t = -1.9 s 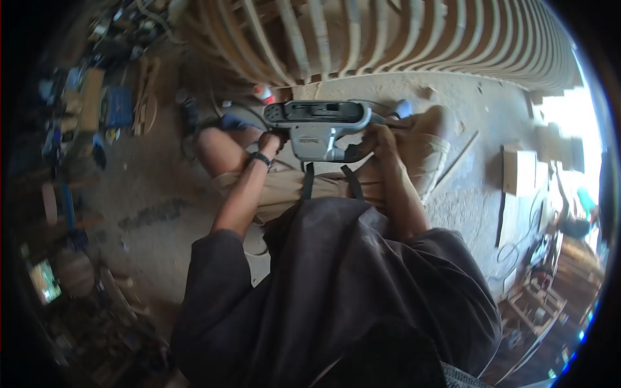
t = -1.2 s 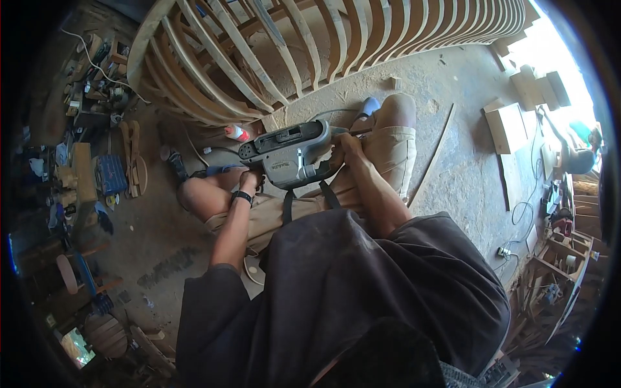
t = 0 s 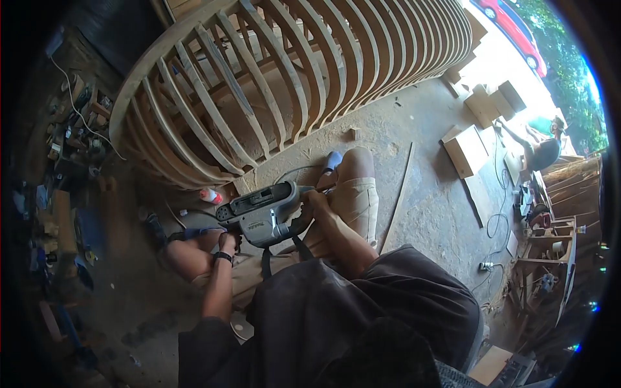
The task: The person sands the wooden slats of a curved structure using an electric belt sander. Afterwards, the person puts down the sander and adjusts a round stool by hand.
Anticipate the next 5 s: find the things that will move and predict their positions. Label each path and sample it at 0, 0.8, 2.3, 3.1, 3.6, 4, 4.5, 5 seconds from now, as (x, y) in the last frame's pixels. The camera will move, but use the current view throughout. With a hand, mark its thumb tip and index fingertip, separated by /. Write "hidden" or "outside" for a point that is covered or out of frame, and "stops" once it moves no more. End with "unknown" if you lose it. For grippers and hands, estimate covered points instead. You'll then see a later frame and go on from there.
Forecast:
grey electric belt sander: (263, 212) (253, 209) (252, 203) (250, 202) (254, 209) (251, 205) stops
left hand: (237, 227)/(240, 236) (233, 227)/(235, 235) (229, 214)/(228, 216) (232, 230)/(228, 221) (219, 225)/(222, 222) (225, 220)/(226, 218) stops
right hand: (303, 195)/(301, 195) (297, 185)/(292, 188) (296, 178)/(293, 176) (293, 173)/(291, 171) (292, 178)/(291, 177) stops

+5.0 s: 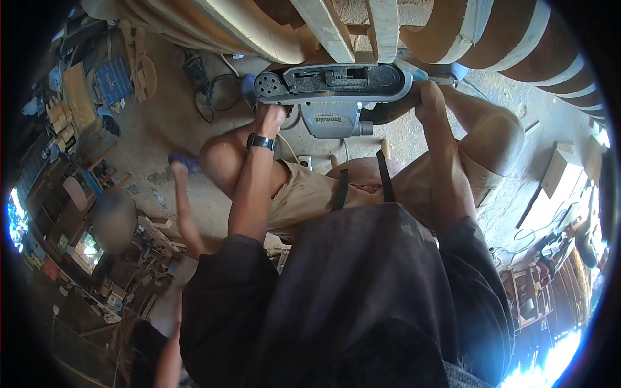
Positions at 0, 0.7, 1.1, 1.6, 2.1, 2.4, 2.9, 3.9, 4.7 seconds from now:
left hand: (288, 99)/(288, 96) (289, 103)/(292, 101) (289, 103)/(288, 94) (290, 98)/(292, 97) (290, 99)/(291, 96) (289, 98)/(288, 90) (286, 91)/(288, 84) (286, 94)/(287, 95) (283, 93)/(283, 82)
right hand: (417, 96)/(416, 90) (427, 96)/(427, 92) (417, 91)/(418, 86) (415, 87)/(414, 84) (430, 89)/(421, 90) (420, 93)/(419, 88) (412, 89)/(414, 85) (425, 87)/(421, 86) (427, 91)/(425, 90)

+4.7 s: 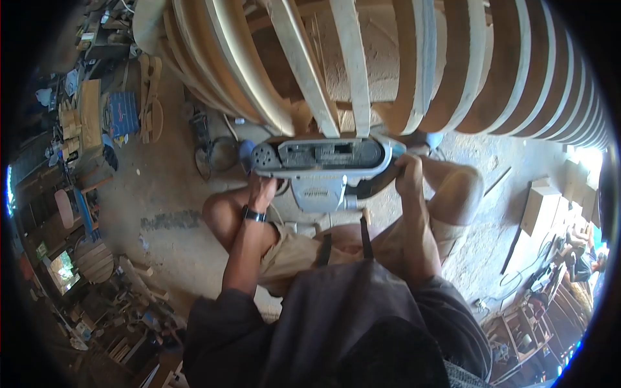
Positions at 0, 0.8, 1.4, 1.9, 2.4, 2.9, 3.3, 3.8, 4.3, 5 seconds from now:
left hand: (279, 163)/(280, 153) (281, 165)/(283, 159) (262, 183)/(271, 187) (276, 172)/(280, 171) (271, 161)/(282, 160) (283, 167)/(289, 166) (278, 167)/(284, 167) (284, 166)/(290, 163) (282, 166)/(287, 165) (276, 166)/(282, 160)
right hand: (400, 161)/(398, 160) (395, 154)/(393, 150) (419, 161)/(413, 161) (409, 152)/(401, 154) (404, 148)/(393, 152) (402, 144)/(394, 144) (408, 154)/(400, 154) (399, 141)/(393, 140) (411, 152)/(400, 148) (397, 150)/(389, 144)

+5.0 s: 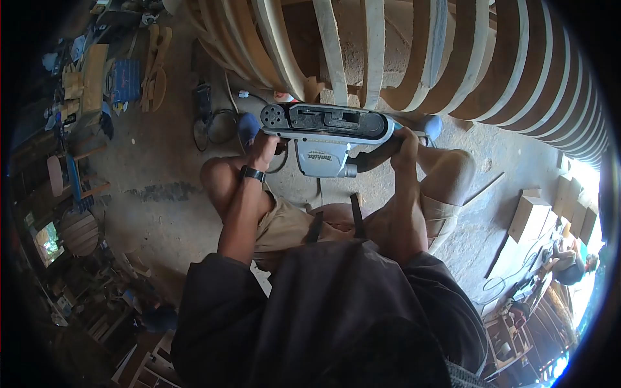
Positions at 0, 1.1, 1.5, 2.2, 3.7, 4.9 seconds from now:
right hand: (398, 130)/(391, 124) (404, 135)/(400, 134) (409, 130)/(398, 138) (397, 131)/(392, 128) (400, 124)/(392, 126) (399, 124)/(394, 122)

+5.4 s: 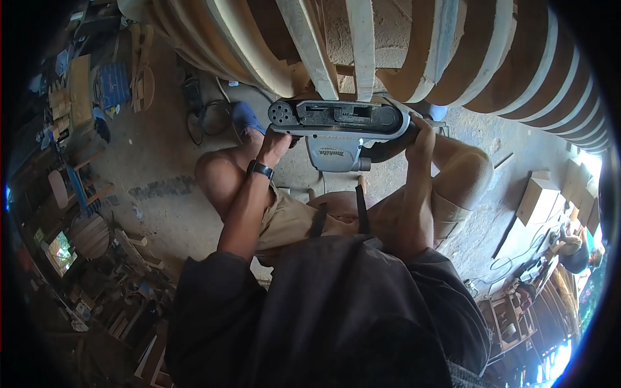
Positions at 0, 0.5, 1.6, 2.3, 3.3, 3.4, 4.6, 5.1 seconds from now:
grey electric belt sander: (337, 131) (336, 129) (330, 128) (329, 129) (310, 146) stops
left hand: (293, 124)/(296, 119) (296, 125)/(296, 117) (284, 125)/(287, 119) (284, 128)/(288, 121) (266, 140)/(262, 135) (262, 139)/(257, 135) (261, 144)/(273, 144) (261, 148)/(263, 151)
right hand: (415, 116)/(409, 111) (412, 115)/(406, 110) (413, 118)/(408, 113) (414, 119)/(407, 119) (415, 130)/(407, 129) (423, 134)/(412, 137) (394, 140)/(393, 137) (399, 151)/(397, 148)

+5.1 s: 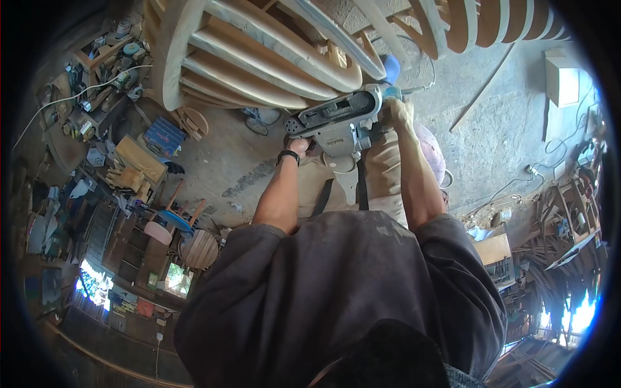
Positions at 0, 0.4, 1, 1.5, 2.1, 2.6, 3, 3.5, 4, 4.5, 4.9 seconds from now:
left hand: (312, 131)/(314, 131) (315, 131)/(314, 124) (312, 132)/(311, 125) (311, 136)/(312, 131) (309, 135)/(308, 126) (303, 141)/(302, 134) (310, 136)/(308, 128) (302, 140)/(303, 135) (312, 136)/(312, 128) (305, 142)/(305, 133) (305, 134)/(305, 126)

